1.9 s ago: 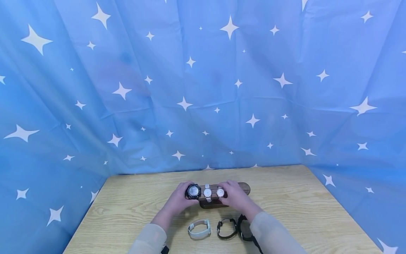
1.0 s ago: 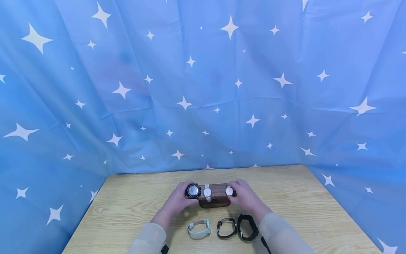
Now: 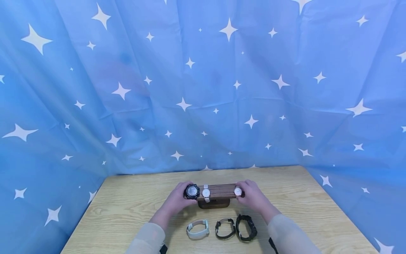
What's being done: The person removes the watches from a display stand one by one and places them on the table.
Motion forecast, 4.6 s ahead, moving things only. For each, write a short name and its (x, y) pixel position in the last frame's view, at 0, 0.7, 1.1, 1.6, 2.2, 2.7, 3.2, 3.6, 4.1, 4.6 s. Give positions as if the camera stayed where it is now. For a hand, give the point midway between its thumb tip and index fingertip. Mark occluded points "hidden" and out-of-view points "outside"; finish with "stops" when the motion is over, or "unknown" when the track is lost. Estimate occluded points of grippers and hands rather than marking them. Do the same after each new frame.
white-faced watch with pale metallic strap: (238, 191) (241, 192) (246, 191) (249, 193) (254, 195) (254, 197) (253, 200) (250, 202) (246, 207) (247, 211)
right hand: (242, 193) (246, 193) (251, 193) (254, 196) (258, 197) (258, 200) (259, 201) (257, 204) (254, 207) (254, 211)

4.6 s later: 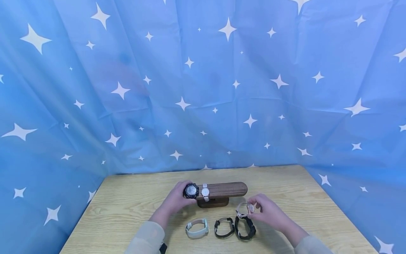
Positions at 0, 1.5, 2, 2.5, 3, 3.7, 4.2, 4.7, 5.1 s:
white-faced watch with pale metallic strap: (246, 210) (243, 229) (243, 243) (244, 249) stops
right hand: (252, 210) (255, 233) (255, 246) (257, 252) (257, 253) (256, 247) (253, 226) (245, 210) (243, 196)

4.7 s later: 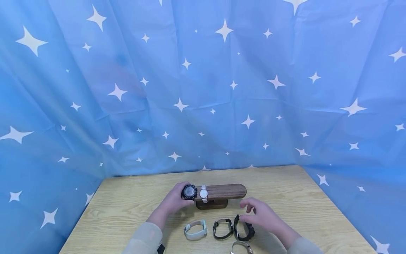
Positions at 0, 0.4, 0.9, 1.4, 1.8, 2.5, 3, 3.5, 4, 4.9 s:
black round-faced sports watch: (189, 192) (189, 192) (189, 192) (189, 192) (190, 191) (190, 192) (186, 192) (179, 193) (177, 194) (186, 201)
right hand: (244, 211) (242, 197) (238, 190) stops

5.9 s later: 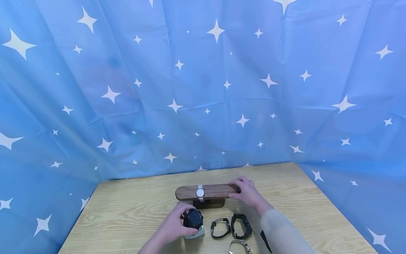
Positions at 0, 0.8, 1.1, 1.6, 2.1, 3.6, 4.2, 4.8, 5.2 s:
black round-faced sports watch: (193, 219) (204, 229) (208, 236) (212, 245) stops
left hand: (202, 221) (213, 232) (218, 237) (222, 247) (222, 249) (216, 224) (210, 208) (210, 199) (209, 193)

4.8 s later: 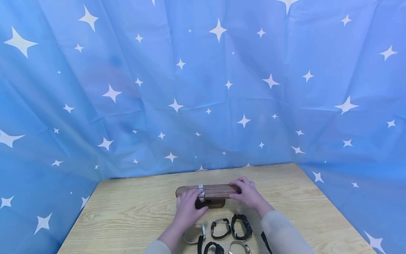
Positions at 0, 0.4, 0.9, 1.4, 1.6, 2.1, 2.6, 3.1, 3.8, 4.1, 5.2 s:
white-faced watch with white strap: (201, 193) (201, 193) (201, 193) (199, 193) (197, 193) (190, 193) (185, 193) (184, 193) (181, 193) (179, 193) (184, 220)
left hand: (210, 200) (210, 194) (210, 193) (208, 193) (206, 193) (198, 194) (192, 195) (191, 195) (187, 194) (185, 194) (191, 223)

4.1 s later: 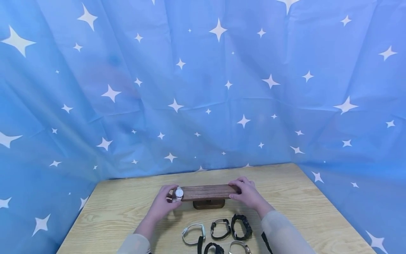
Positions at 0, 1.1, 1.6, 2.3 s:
white-faced watch with white strap: (179, 193) (184, 220) (187, 242) outside
left hand: (184, 195) (191, 224) (194, 244) outside

